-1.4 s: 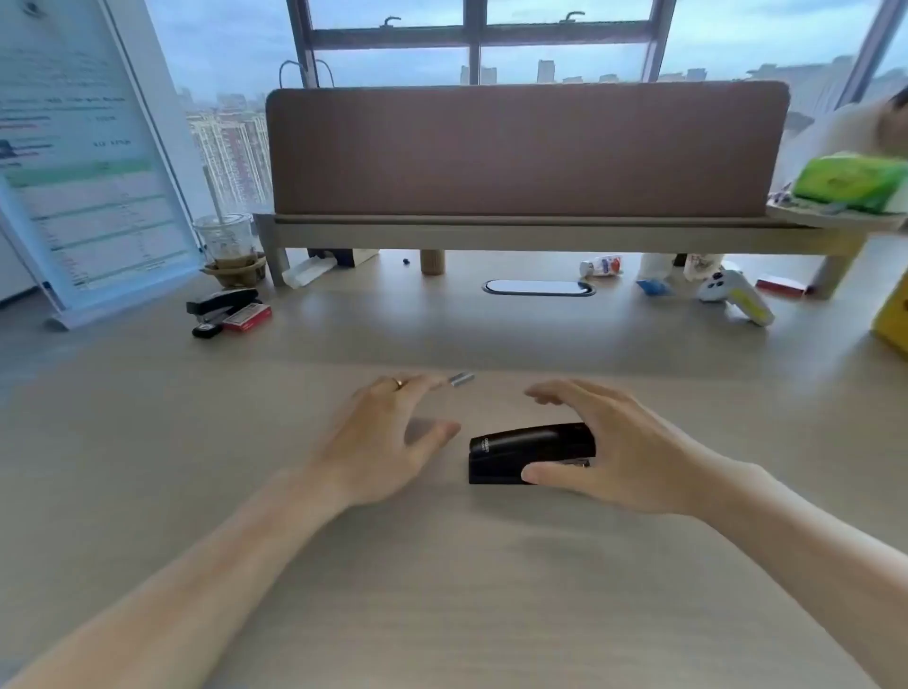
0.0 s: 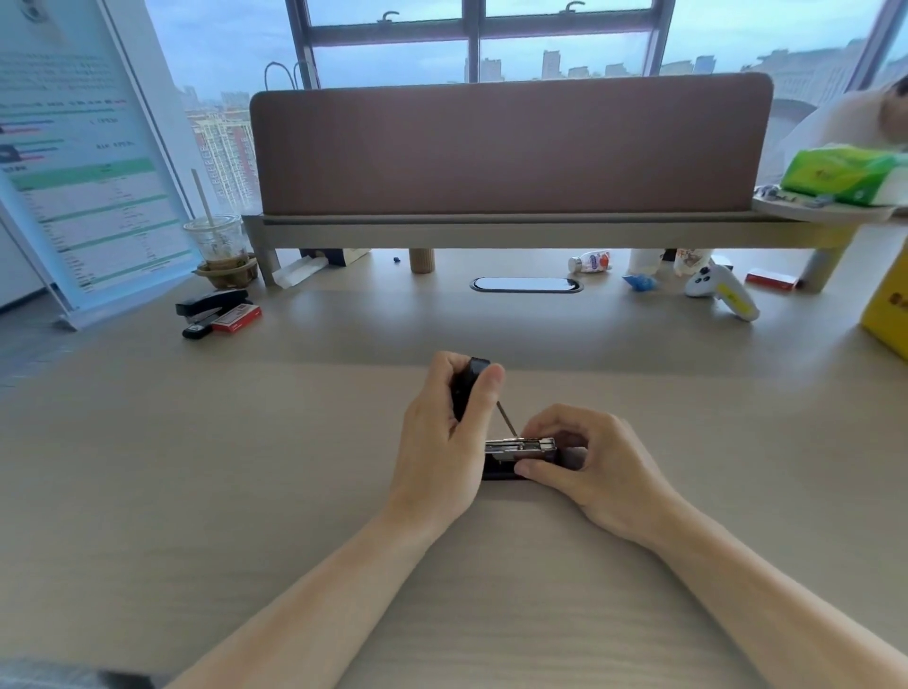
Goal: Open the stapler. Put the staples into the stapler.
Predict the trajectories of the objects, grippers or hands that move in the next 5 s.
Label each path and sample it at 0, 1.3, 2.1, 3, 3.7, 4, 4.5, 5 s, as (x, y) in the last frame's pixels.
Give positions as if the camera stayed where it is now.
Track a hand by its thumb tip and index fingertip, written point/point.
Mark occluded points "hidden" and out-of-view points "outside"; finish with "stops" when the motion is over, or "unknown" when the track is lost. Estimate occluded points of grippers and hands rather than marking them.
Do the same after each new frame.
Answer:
black stapler: (514, 456) (485, 464) (478, 466) (478, 466) (478, 466) (480, 468) stops
silver strip of staples: (439, 377) (439, 377) (450, 375) (504, 392) (506, 389) (512, 432) (513, 447) (512, 448)
left hand: (493, 370)/(490, 393) (439, 464)/(442, 440) (437, 374)/(444, 363) (493, 382)/(492, 384) (496, 398)/(495, 390) (499, 431)/(500, 428) (500, 447)/(500, 443) (506, 449)/(504, 446)
right hand: (516, 467)/(524, 443) (510, 471)/(522, 453) (523, 377)/(516, 401) (511, 400)/(509, 387) (511, 395)/(511, 388) (505, 469)/(510, 435) (509, 473)/(515, 451) (509, 473)/(514, 450)

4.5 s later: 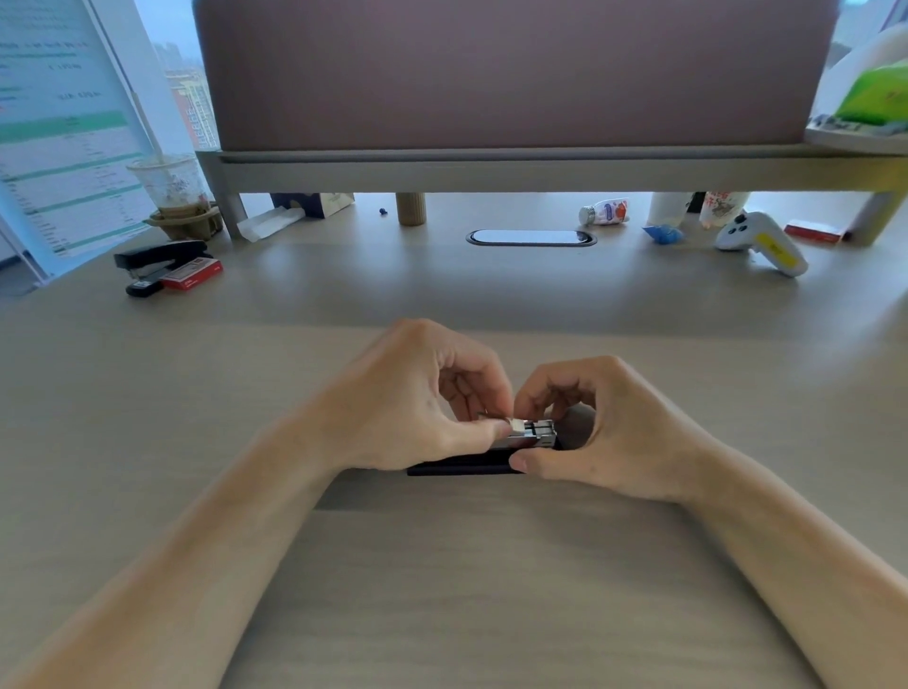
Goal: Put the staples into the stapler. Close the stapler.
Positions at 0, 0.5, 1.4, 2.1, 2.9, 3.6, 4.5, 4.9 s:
black stapler: (475, 457) (476, 458) (475, 449) (471, 443) (484, 432) (504, 440) (497, 433) (487, 430)
left hand: (503, 426)/(503, 420) (510, 428)/(508, 424) (495, 378)/(469, 384) (374, 445)/(396, 384) (511, 450)/(520, 404) (536, 350)/(495, 423) (535, 357)/(519, 382) (461, 455)/(485, 397)
right hand: (514, 459)/(521, 430) (513, 458)/(521, 429) (514, 455)/(523, 425) (525, 450)/(524, 438) (523, 450)/(534, 445) (523, 455)/(550, 378) (521, 464)/(543, 379) (510, 495)/(515, 386)

